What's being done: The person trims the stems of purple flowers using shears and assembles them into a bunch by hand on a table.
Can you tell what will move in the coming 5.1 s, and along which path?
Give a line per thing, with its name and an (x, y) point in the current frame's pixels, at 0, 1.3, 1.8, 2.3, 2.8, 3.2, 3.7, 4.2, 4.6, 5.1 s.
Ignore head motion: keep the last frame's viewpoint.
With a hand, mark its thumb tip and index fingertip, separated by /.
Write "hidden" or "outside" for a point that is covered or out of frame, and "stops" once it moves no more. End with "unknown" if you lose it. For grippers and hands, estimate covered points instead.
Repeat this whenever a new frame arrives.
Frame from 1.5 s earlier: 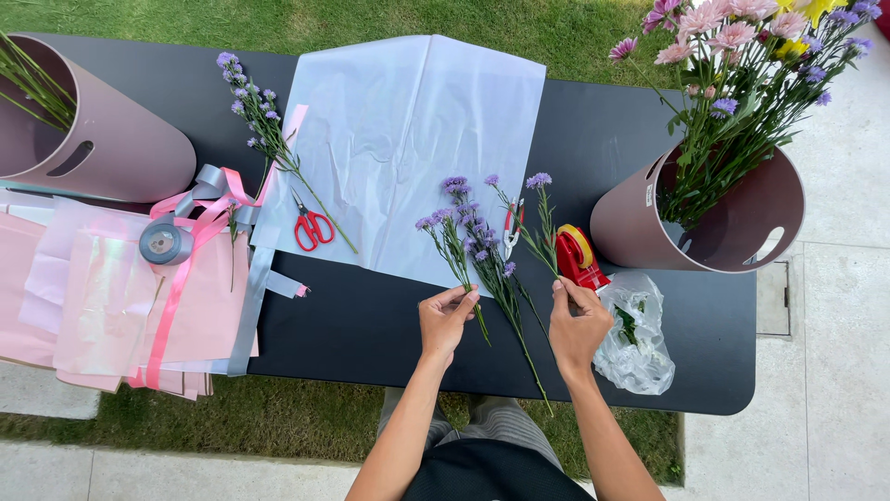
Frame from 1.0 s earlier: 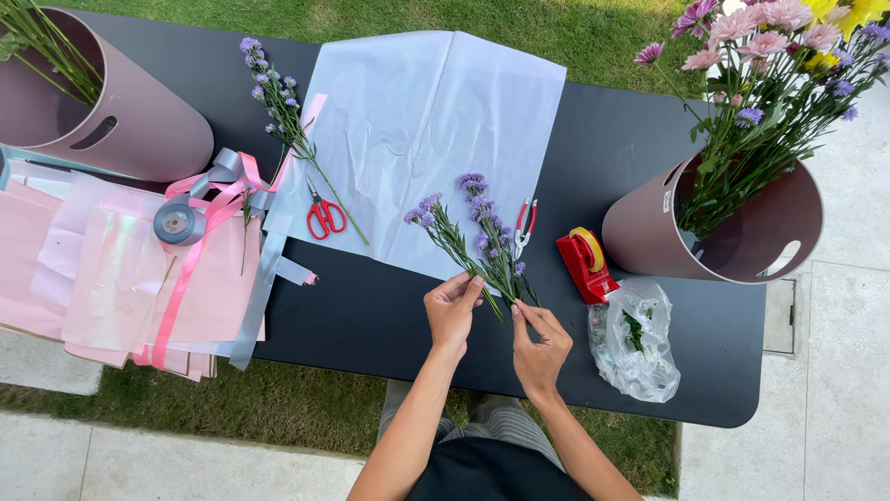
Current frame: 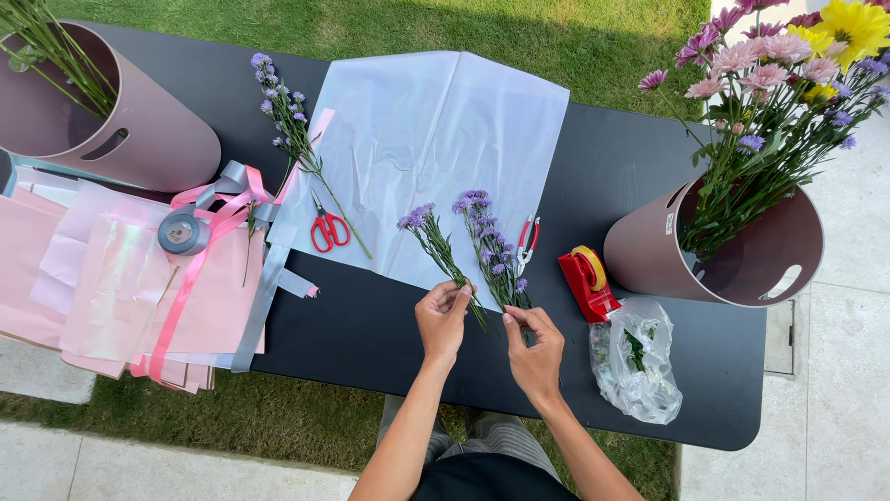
small bunch of purple flowers: (438, 250) (444, 258) (426, 266) (452, 280) (473, 288) (508, 297) (510, 293) (489, 283) (465, 278) (448, 261)
left hand: (468, 289)/(468, 283) (478, 296)/(475, 294) (455, 304)/(454, 302) (475, 320)/(474, 316) (496, 332)/(493, 329) (521, 342)/(518, 339) (521, 337)/(519, 327) (510, 322)/(511, 313) (506, 309)/(499, 300) (483, 287)/(485, 284)
right hand: (510, 316)/(505, 309) (491, 321)/(490, 310) (525, 330)/(528, 322) (534, 329)/(537, 326) (537, 332)/(536, 334) (529, 335)/(526, 335) (526, 333)/(523, 327) (510, 337)/(506, 328) (511, 326)/(506, 316) (525, 302)/(499, 292)

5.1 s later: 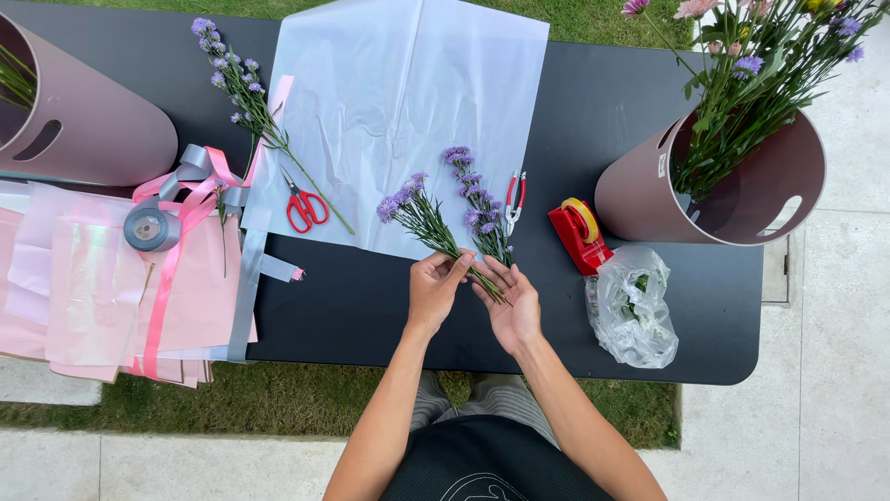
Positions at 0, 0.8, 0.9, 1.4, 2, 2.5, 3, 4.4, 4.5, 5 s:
small bunch of purple flowers: (432, 231) (433, 245) (410, 268) (390, 287) (418, 260) (448, 280) (389, 278) (385, 268) stops
red-handled pruning shears: (515, 202) (515, 202) (515, 202) (520, 191) (534, 204) (506, 246) (509, 246) (486, 229) (480, 234) (465, 243)
left hand: (471, 256)/(473, 252) (473, 285)/(458, 283) (480, 282)/(477, 259) (431, 261)/(441, 255) (464, 248)/(460, 243) (490, 264)/(487, 260) (435, 254)/(436, 245) (455, 282)/(450, 299) (438, 274)/(440, 272) (461, 268)/(462, 265)
right hand: (516, 265)/(489, 258) (492, 273)/(485, 281) (487, 279)/(486, 284) (532, 212)/(510, 195) (529, 220)/(531, 214) (493, 243)/(500, 245) (522, 233)/(491, 234) (572, 198)/(484, 192) (566, 194)/(477, 193) (524, 195)/(468, 215)

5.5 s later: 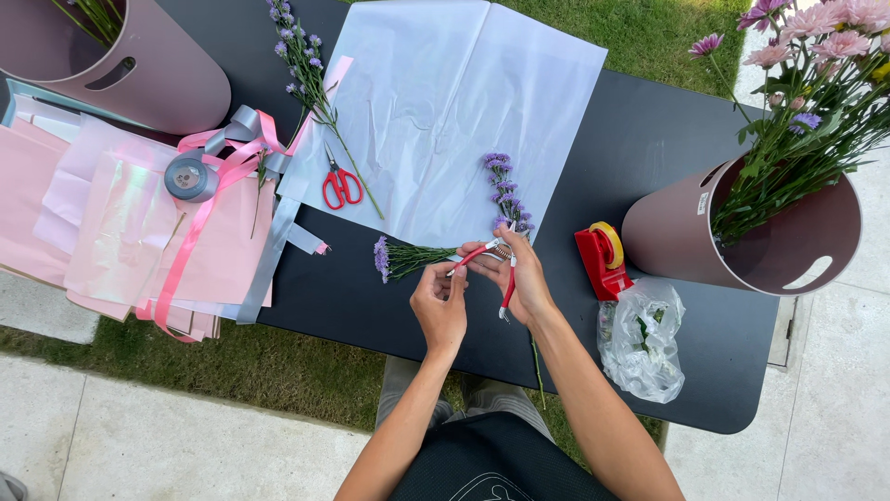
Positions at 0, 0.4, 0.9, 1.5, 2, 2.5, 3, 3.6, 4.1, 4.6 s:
small bunch of purple flowers: (412, 257) (412, 257) (412, 258) (430, 261) (441, 263) (439, 251) (454, 244) (449, 237) (460, 228) (438, 262)
red-handled pruning shears: (496, 260) (503, 268) (518, 291) (549, 272) (548, 267) (558, 271) stops
left hand: (461, 265)/(448, 266) (483, 277)/(484, 280) (462, 255)/(460, 255) (462, 245)/(467, 245) (472, 246)/(481, 245) (494, 256)/(505, 255) (501, 278)/(518, 274) (491, 265)/(490, 259) (497, 279)/(479, 281) (488, 278)/(490, 287)
right hand: (513, 222)/(499, 232) (495, 262)/(485, 255) (505, 286)/(505, 284) (530, 275)/(560, 273) (538, 274)/(569, 258) (523, 246)/(511, 250) (509, 292)/(500, 302) (506, 279)/(498, 279) (511, 274)/(502, 271) (512, 283)/(503, 282)

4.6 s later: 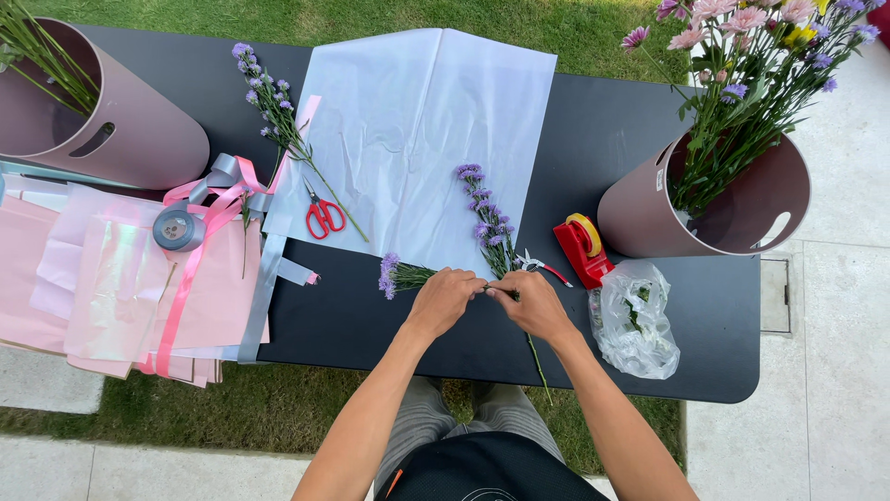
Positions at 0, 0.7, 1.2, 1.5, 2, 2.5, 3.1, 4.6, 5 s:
small bunch of purple flowers: (421, 278) (424, 296) (442, 279) (451, 277) (523, 282) (580, 299) (576, 303) (466, 257) (481, 249)
red-handled pruning shears: (535, 270) (533, 274) (541, 275) (550, 274) (622, 301) (691, 291) (698, 290) (597, 259) (598, 271)
left hand: (472, 288)/(476, 296) (469, 278)/(475, 278) (480, 267)/(487, 262) (489, 265)/(494, 265) (568, 276)/(572, 279) (630, 286)/(640, 285) (626, 285)/(634, 292) (519, 245)/(524, 253) (537, 270)/(541, 273)
right hand: (495, 288)/(487, 289) (528, 292)/(557, 267) (540, 300)/(559, 277) (547, 296)/(565, 280) (591, 306)/(593, 293) (639, 288)/(656, 279) (640, 287)/(664, 273) (569, 266)/(569, 252) (577, 272)/(578, 255)

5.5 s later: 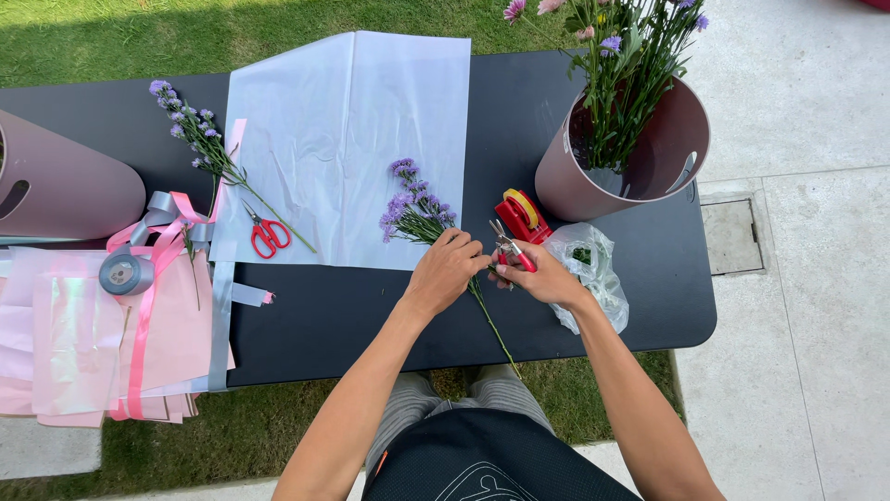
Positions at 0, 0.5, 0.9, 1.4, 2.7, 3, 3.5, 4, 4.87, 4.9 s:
small bunch of purple flowers: (430, 234) (447, 250) (510, 272) (539, 257) (552, 291) (553, 305) (558, 303) (551, 303) (556, 290) (559, 286)
red-handled pruning shears: (510, 250) (541, 253) (635, 282) (621, 306) (626, 321) (620, 322) (626, 322) (619, 315) (634, 312) (636, 311)
left hand: (480, 261)/(481, 265) (496, 265)/(500, 270) (562, 271)/(558, 286) (581, 246)/(577, 258) (594, 287)/(595, 297) stops
right hand: (495, 270)/(490, 264) (520, 272)/(518, 261) (610, 295)/(615, 278) (611, 328)/(610, 313) (618, 340)/(610, 340) (610, 341)/(601, 340) (617, 338)/(607, 340) (611, 330)/(602, 336) (620, 321)/(613, 332) (622, 321)/(615, 330)

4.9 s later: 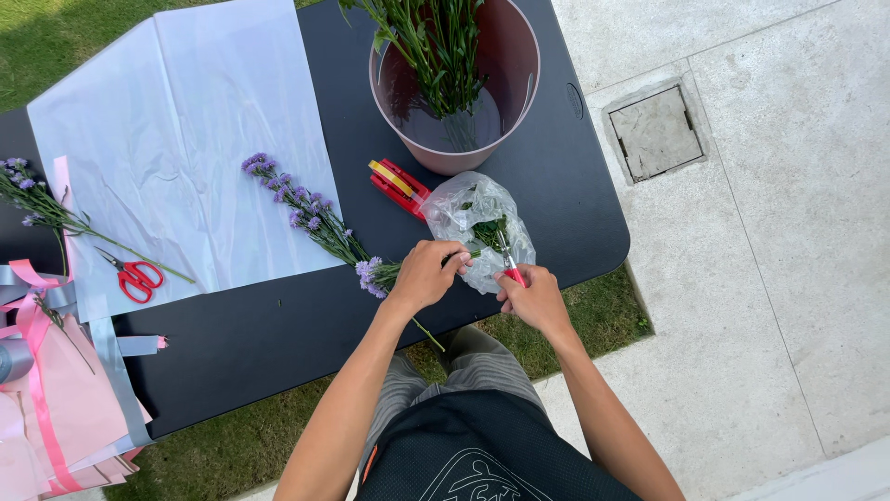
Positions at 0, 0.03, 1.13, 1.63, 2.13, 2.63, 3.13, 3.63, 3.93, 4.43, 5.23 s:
small bunch of purple flowers: (413, 270) (413, 266) (276, 252) (239, 273) (288, 263) (281, 264) (288, 267) stops
red-handled pruning shears: (510, 266) (511, 265) (350, 284) (311, 308) (348, 296) (393, 267) (397, 266) (382, 272) stops
long purple flower stem: (331, 234) (331, 234) (331, 234) (331, 234) (331, 234) (331, 234) (339, 233) (306, 202) (279, 215) (307, 210) (326, 219)
single-bloom purple sprig: hidden hidden hidden hidden hidden hidden hidden (339, 243) (319, 248) (343, 240) (365, 239)
left hand: (463, 254)/(471, 266) (461, 254)/(470, 266) (316, 278)/(321, 267) (292, 299)/(293, 283) (325, 291)/(319, 286) (332, 295)/(305, 292) (381, 281)/(381, 284) (362, 267)/(360, 267) (344, 271)/(344, 273) (357, 272)/(358, 272) (371, 275)/(369, 275)
right hand: (498, 279)/(496, 292) (500, 280)/(497, 289) (348, 287)/(347, 300) (311, 311)/(309, 321) (345, 297)/(347, 298) (387, 277)/(395, 270) (398, 281)/(414, 253) (374, 264)/(371, 266) (349, 275)/(349, 270) (365, 281)/(364, 275) (379, 288)/(382, 282)

